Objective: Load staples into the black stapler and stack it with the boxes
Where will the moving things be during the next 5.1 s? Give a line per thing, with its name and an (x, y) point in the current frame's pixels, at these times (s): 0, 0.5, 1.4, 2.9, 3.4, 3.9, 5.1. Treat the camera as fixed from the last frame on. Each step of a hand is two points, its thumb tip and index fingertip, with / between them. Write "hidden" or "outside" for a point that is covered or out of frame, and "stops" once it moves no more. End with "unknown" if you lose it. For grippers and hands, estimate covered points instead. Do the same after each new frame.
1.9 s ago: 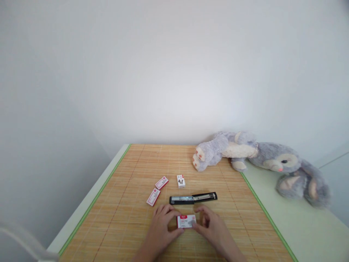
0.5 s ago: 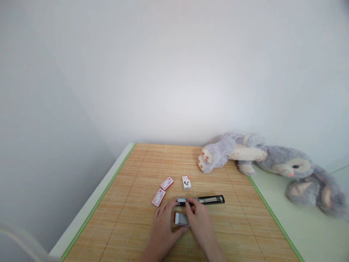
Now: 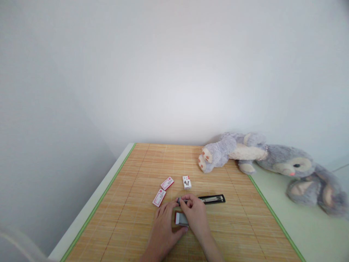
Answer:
black stapler: (201, 200) (201, 200) (201, 200) (201, 200) (197, 200) (187, 198) (204, 202)
white staple box with red logo: (182, 218) (180, 220) (181, 222) (187, 221) (188, 220) (188, 220) (165, 201)
left hand: (184, 230)/(180, 204) (180, 228)/(183, 216) (182, 229)/(184, 218) (192, 231)/(189, 204) (192, 229)/(189, 204) (191, 227)/(188, 206) (166, 201)/(163, 185)
right hand: (181, 199)/(182, 202) (187, 220)/(185, 220) (186, 223)/(182, 225) (220, 200)/(221, 183) (209, 200)/(209, 196) (189, 202)/(190, 199) (206, 205)/(204, 200)

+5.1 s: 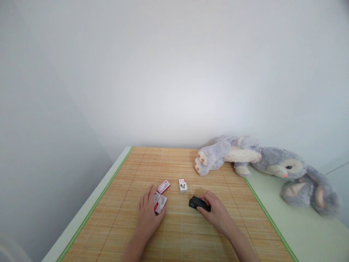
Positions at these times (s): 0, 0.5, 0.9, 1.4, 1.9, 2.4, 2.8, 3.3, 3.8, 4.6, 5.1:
black stapler: (199, 204) (195, 199) (195, 199) (192, 205) (181, 211) (176, 211) (175, 209) (177, 209) (179, 210) (169, 208) (158, 202)
white staple box with red logo: (161, 204) (168, 206) (170, 207) (169, 209) (170, 210) (168, 216) (167, 215) (167, 212) (167, 212) (160, 215) (150, 208)
red-bordered staple box: (155, 198) hidden hidden hidden hidden hidden hidden hidden hidden (155, 210) hidden
red-bordered staple box: (164, 187) (168, 189) (168, 190) (165, 192) (164, 195) (162, 196) (164, 194) (163, 194) (162, 192) (155, 195) (146, 191)
small white box with black picture: (183, 186) (183, 186) (177, 191) (173, 193) (171, 196) (170, 197) (170, 195) (169, 195) (168, 197) (162, 198) (152, 193)
left hand: (162, 204)/(159, 188) (168, 207)/(169, 191) (170, 209)/(170, 191) (169, 210)/(171, 194) (169, 213)/(168, 197) (165, 210)/(167, 197) (169, 205)/(172, 194) (168, 207)/(172, 194) (169, 207)/(171, 195) (154, 215)/(158, 199) (145, 206)/(148, 193)
right hand: (201, 208)/(199, 202) (193, 201)/(187, 179) (178, 198)/(175, 188) (189, 204)/(189, 196) (182, 234)/(181, 215) (181, 231)/(177, 212) (177, 230)/(179, 199) (176, 228)/(180, 210) (178, 219)/(180, 203) (173, 229)/(171, 214) (159, 220)/(161, 199)

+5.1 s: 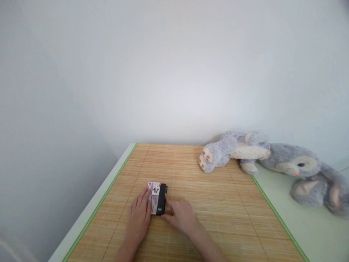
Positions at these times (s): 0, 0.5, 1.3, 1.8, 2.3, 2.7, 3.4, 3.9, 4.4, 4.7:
black stapler: (162, 199) (153, 193) stops
white staple box with red logo: (154, 205) (146, 198) stops
red-bordered staple box: (151, 187) (142, 183) stops
small white box with black picture: (156, 189) (148, 184) stops
left hand: (149, 202)/(152, 189) (141, 196)/(144, 185) (142, 195)/(145, 185) (164, 208)/(168, 196) (185, 209)/(182, 191) stops
right hand: (163, 216)/(165, 195) (153, 209)/(158, 189) (152, 209)/(157, 189) (190, 208)/(190, 190) unknown

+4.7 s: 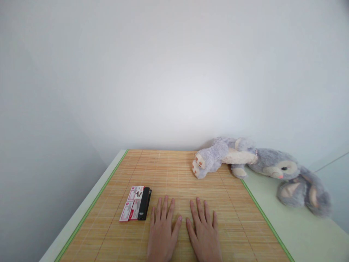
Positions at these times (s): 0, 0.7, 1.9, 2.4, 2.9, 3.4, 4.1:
black stapler: (145, 203) (145, 203) (145, 200) (179, 198) (185, 199) (196, 199) (198, 201)
white staple box with red logo: (135, 210) (135, 210) (135, 210) (135, 210) (135, 210) (135, 210) (142, 211)
left hand: (177, 218)/(175, 200) (178, 218)/(175, 200) (180, 237)/(181, 218) (182, 241)/(182, 219) (187, 225)/(184, 205) (185, 224)/(184, 204) (144, 220)/(145, 205)
right hand: (189, 220)/(192, 202) (189, 220)/(192, 202) (139, 206)/(150, 195) (184, 201)/(181, 194) (186, 204)/(182, 199) (217, 196)/(213, 189) (226, 224)/(222, 218)

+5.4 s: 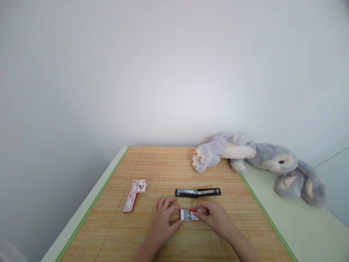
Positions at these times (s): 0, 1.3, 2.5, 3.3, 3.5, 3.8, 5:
black stapler: (197, 193) (197, 193) (200, 201) (201, 202) (197, 202) (200, 201) (191, 199)
left hand: (182, 222)/(182, 211) (184, 223)/(184, 211) (183, 209)/(183, 200) (183, 210)/(184, 200) (182, 209)/(183, 200) (182, 209)/(184, 201) (180, 208)/(180, 194)
right hand: (197, 214)/(196, 212) (204, 221)/(200, 211) (190, 203)/(188, 202) (190, 207)/(188, 208) (205, 205)/(200, 193) (223, 202)/(219, 196) (192, 204)/(189, 198)

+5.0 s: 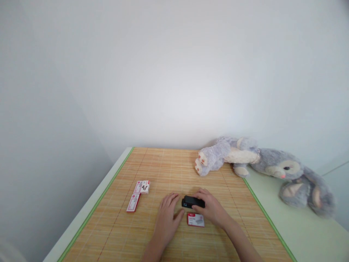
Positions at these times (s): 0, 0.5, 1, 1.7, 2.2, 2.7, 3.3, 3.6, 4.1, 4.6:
black stapler: (193, 202) (200, 200) (198, 206) stops
white staple box with red logo: (196, 220) (194, 219) (180, 210) (190, 213) (191, 217) (191, 217) hidden hidden hidden hidden
red-bordered staple box: (133, 202) (133, 202) (133, 202) (133, 202) (134, 203) (189, 212) (189, 213) (189, 213) (189, 213) hidden
red-bordered staple box: (138, 187) (138, 187) (138, 187) (138, 187) (138, 187) (138, 187) (138, 187) (139, 186) (150, 193) (190, 214)
left hand: (182, 210)/(182, 197) (194, 229)/(197, 211) (182, 222)/(180, 202) (195, 231)/(189, 200) (139, 203)/(135, 194) (195, 220)/(188, 202) (187, 215)/(182, 191) (139, 187)/(141, 173) (151, 201)/(151, 185) (190, 225)/(194, 206)
right hand: (195, 207)/(192, 201) (197, 199)/(200, 200) (198, 206)/(198, 204) (196, 207)/(196, 205) stops

